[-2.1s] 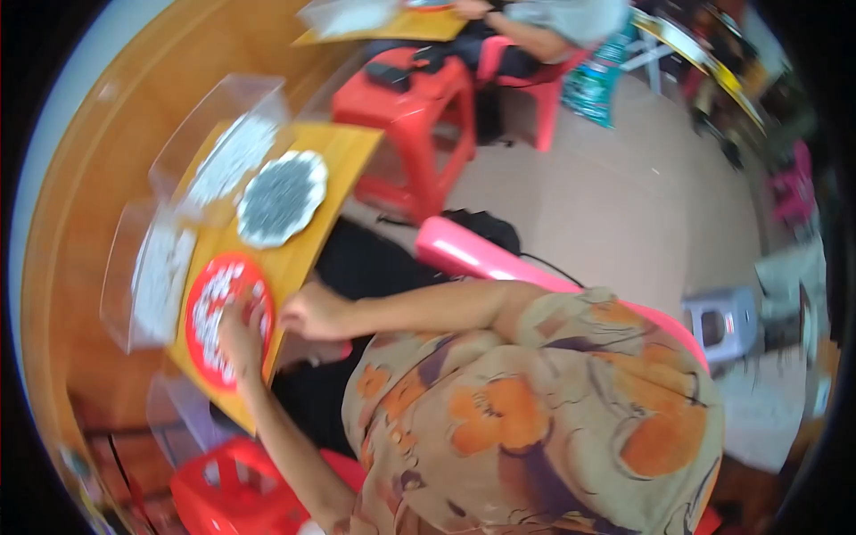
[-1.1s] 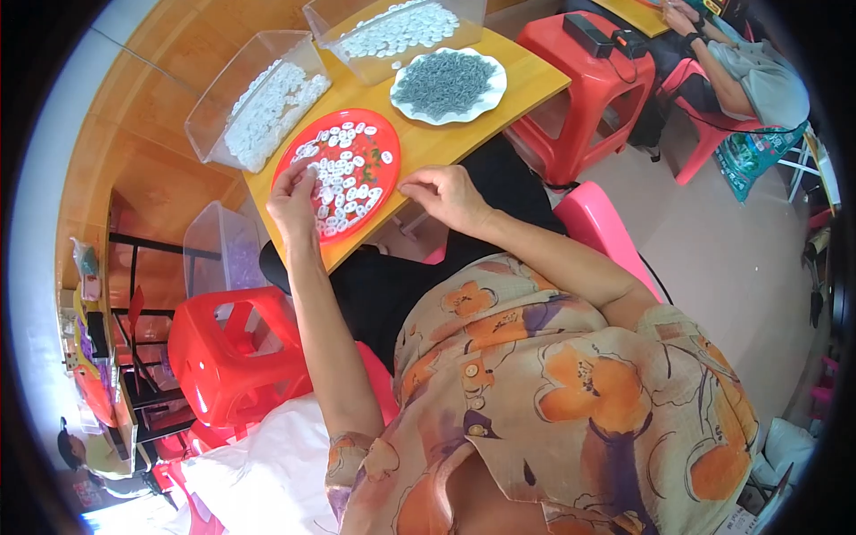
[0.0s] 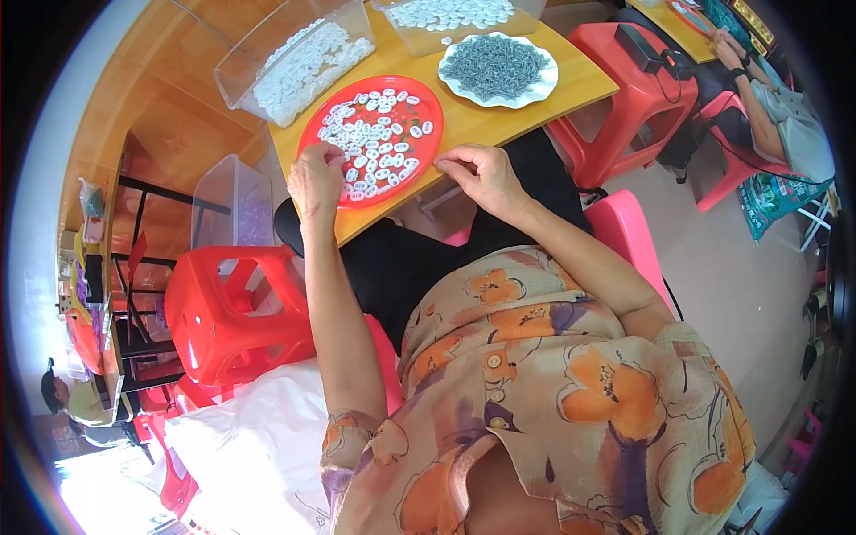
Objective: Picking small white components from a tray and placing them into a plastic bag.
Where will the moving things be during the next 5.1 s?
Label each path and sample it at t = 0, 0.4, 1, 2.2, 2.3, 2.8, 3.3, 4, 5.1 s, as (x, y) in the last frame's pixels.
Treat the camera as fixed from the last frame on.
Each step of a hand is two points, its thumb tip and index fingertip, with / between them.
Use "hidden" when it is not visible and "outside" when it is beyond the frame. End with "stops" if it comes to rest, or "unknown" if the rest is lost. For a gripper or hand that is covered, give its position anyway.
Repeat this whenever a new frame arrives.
white oval plastic piece: hidden hidden hidden hidden hidden hidden hidden (360, 133) (420, 120)
left hand: (342, 168)/(337, 164) (349, 168)/(340, 167) (341, 164)/(335, 156) (346, 167)/(338, 163) (345, 168)/(338, 162) (347, 166)/(342, 163) (346, 167)/(342, 164) (350, 149)/(349, 141) (418, 133)/(411, 109)
right hand: (443, 176)/(443, 171) (441, 175)/(441, 171) (443, 174)/(442, 169) (551, 82)/(551, 78) (547, 83)/(547, 79) (539, 91)/(539, 88) (540, 96)/(542, 93) (534, 96)/(542, 93) (438, 127)/(425, 115)

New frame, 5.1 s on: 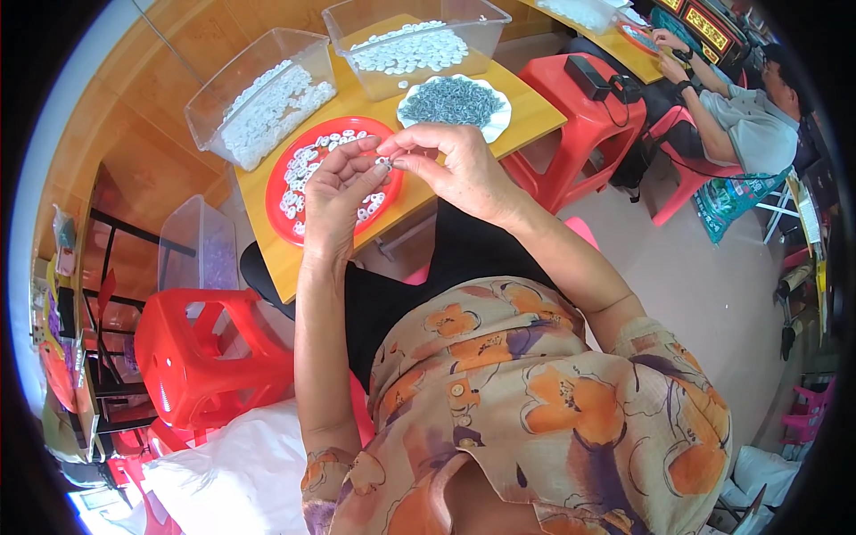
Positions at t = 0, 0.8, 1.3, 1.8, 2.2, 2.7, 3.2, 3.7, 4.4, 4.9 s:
white oval plastic piece: (383, 165) (386, 164) (387, 164) (391, 164) (391, 163) (392, 166) (391, 164) (388, 163) (341, 178) (344, 189)
left hand: (381, 177)/(375, 154) (383, 182)/(374, 152) (384, 182)/(376, 152) (392, 187)/(382, 157) (392, 181)/(374, 157) (389, 181)/(383, 167) (387, 178)/(383, 168) (381, 177)/(379, 167) (334, 197)/(331, 188) (340, 206)/(336, 200)
right hand: (399, 171)/(388, 161) (400, 170)/(388, 160) (401, 170)/(391, 159) (405, 174)/(401, 158) (405, 166)/(405, 152) (406, 172)/(407, 166) (405, 170)/(407, 167) (401, 170)/(401, 166) (401, 159)/(405, 156) (386, 174)/(390, 169)

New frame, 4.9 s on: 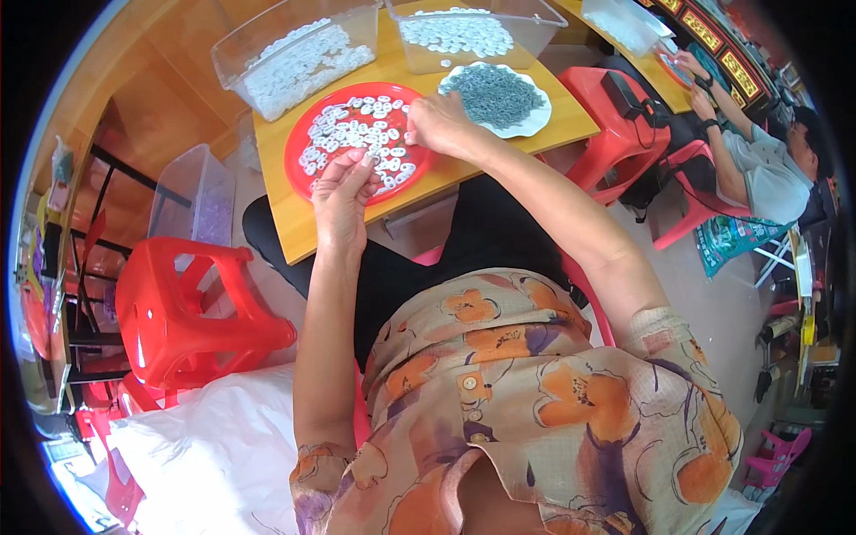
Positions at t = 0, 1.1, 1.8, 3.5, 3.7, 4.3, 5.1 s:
white oval plastic piece: (372, 154) (398, 154) (393, 150) (391, 148) (392, 149) (383, 153) (295, 138)
left hand: (365, 171)/(361, 164) (396, 174)/(392, 158) (392, 172)/(379, 156) (391, 169)/(376, 154) (392, 171)/(378, 153) (375, 169)/(378, 163) (292, 154)/(310, 146)
right hand: (412, 148)/(417, 144) (425, 151)/(417, 144) (416, 156)/(408, 146) (415, 156)/(409, 145) (413, 157)/(405, 147) (429, 147)/(424, 140) (335, 138)/(332, 144)

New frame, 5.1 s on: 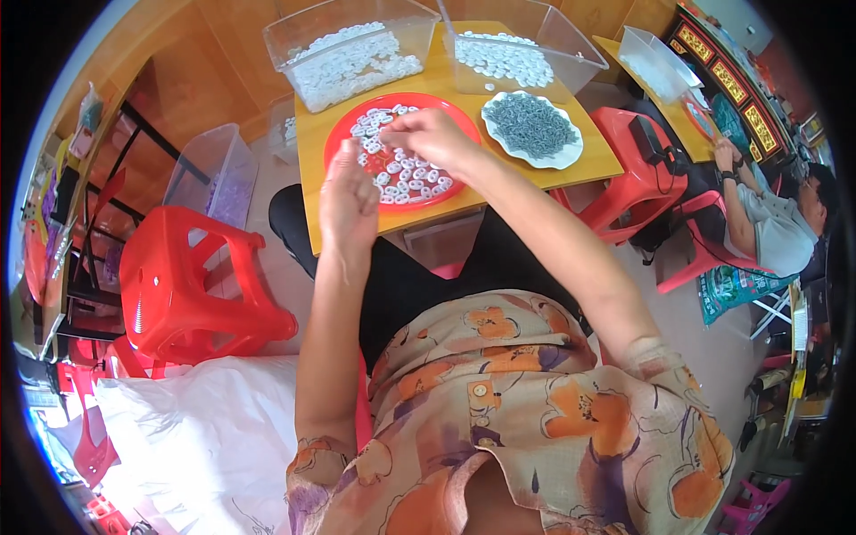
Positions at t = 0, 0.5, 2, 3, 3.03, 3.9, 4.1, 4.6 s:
white oval plastic piece: (353, 140) (330, 141) (365, 150) (373, 153) (373, 153) (373, 158) (374, 156) (393, 155)
wooden toothpick: hidden hidden (381, 162) (387, 157) (388, 157) (394, 155) (395, 154) (421, 127)
left hand: (349, 155)/(365, 151) (315, 155)/(337, 141) (355, 161)/(370, 153) (355, 162)/(375, 156) (356, 162)/(374, 156) (359, 168)/(376, 176) (360, 166)/(376, 172) (381, 163)/(392, 172)
right hand: (389, 147)/(385, 152) (358, 146)/(359, 148) (398, 176)/(398, 170) (398, 179)/(403, 176) (398, 179)/(403, 177) (403, 180)/(409, 177) (406, 178)/(412, 173) (420, 158)/(409, 150)

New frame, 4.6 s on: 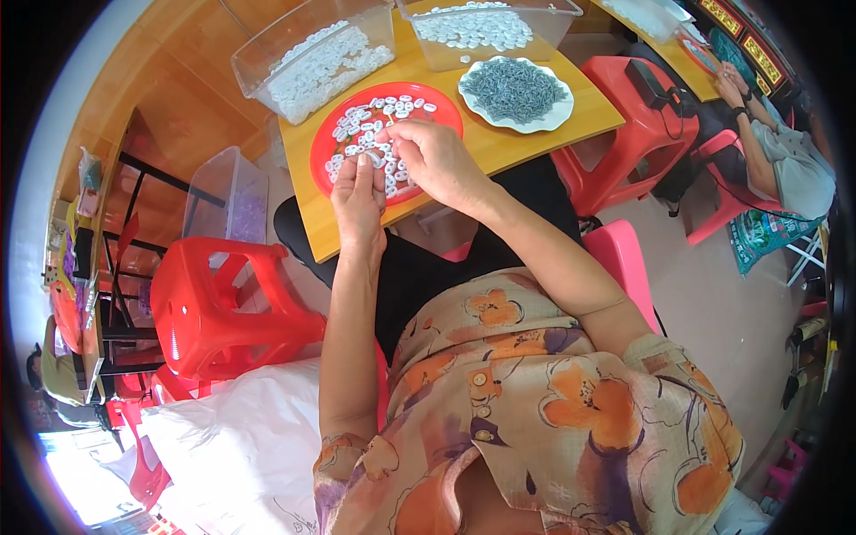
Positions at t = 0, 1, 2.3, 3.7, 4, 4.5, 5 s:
white oval plastic piece: (372, 155) (335, 164) (337, 161) (381, 155) hidden hidden hidden
left hand: (362, 165)/(375, 172) (330, 172)/(342, 178) (333, 173)/(343, 166) (357, 162)/(377, 143) (382, 166)/(385, 153) (353, 169)/(359, 171) (360, 169)/(363, 169)
right hand: (396, 154)/(384, 147) (425, 137)/(417, 135) (398, 162)/(395, 151) (384, 161)/(382, 166) (393, 156)/(393, 170) (419, 158)/(423, 155) (422, 178)/(422, 174)

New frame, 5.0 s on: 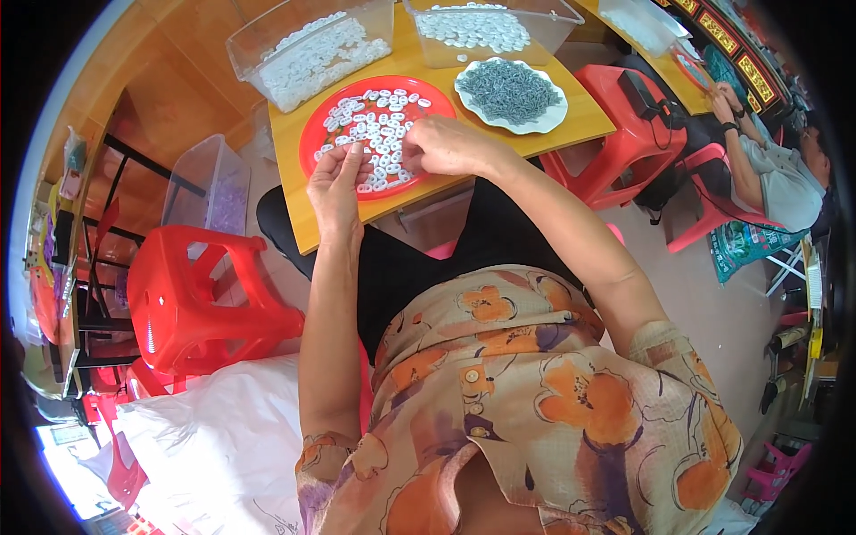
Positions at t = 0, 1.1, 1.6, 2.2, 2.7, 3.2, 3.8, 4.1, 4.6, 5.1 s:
white oval plastic piece: hidden hidden hidden hidden (367, 141) (382, 145) stops
left hand: (355, 157)/(358, 157) (351, 155)/(355, 157) (354, 156)/(357, 158) (357, 156)/(361, 156) (362, 156)/(369, 151) (378, 160)/(378, 146) (380, 161)/(379, 146) (382, 162)/(381, 147) (387, 163)/(382, 148) (389, 165)/(384, 148)
right hand: (417, 170)/(417, 167) (412, 175)/(420, 164) (418, 154)/(420, 148) (422, 162)/(428, 160) (395, 144)/(393, 144) (408, 149)/(396, 144) (402, 154)/(393, 139) (402, 155)/(394, 143) stops

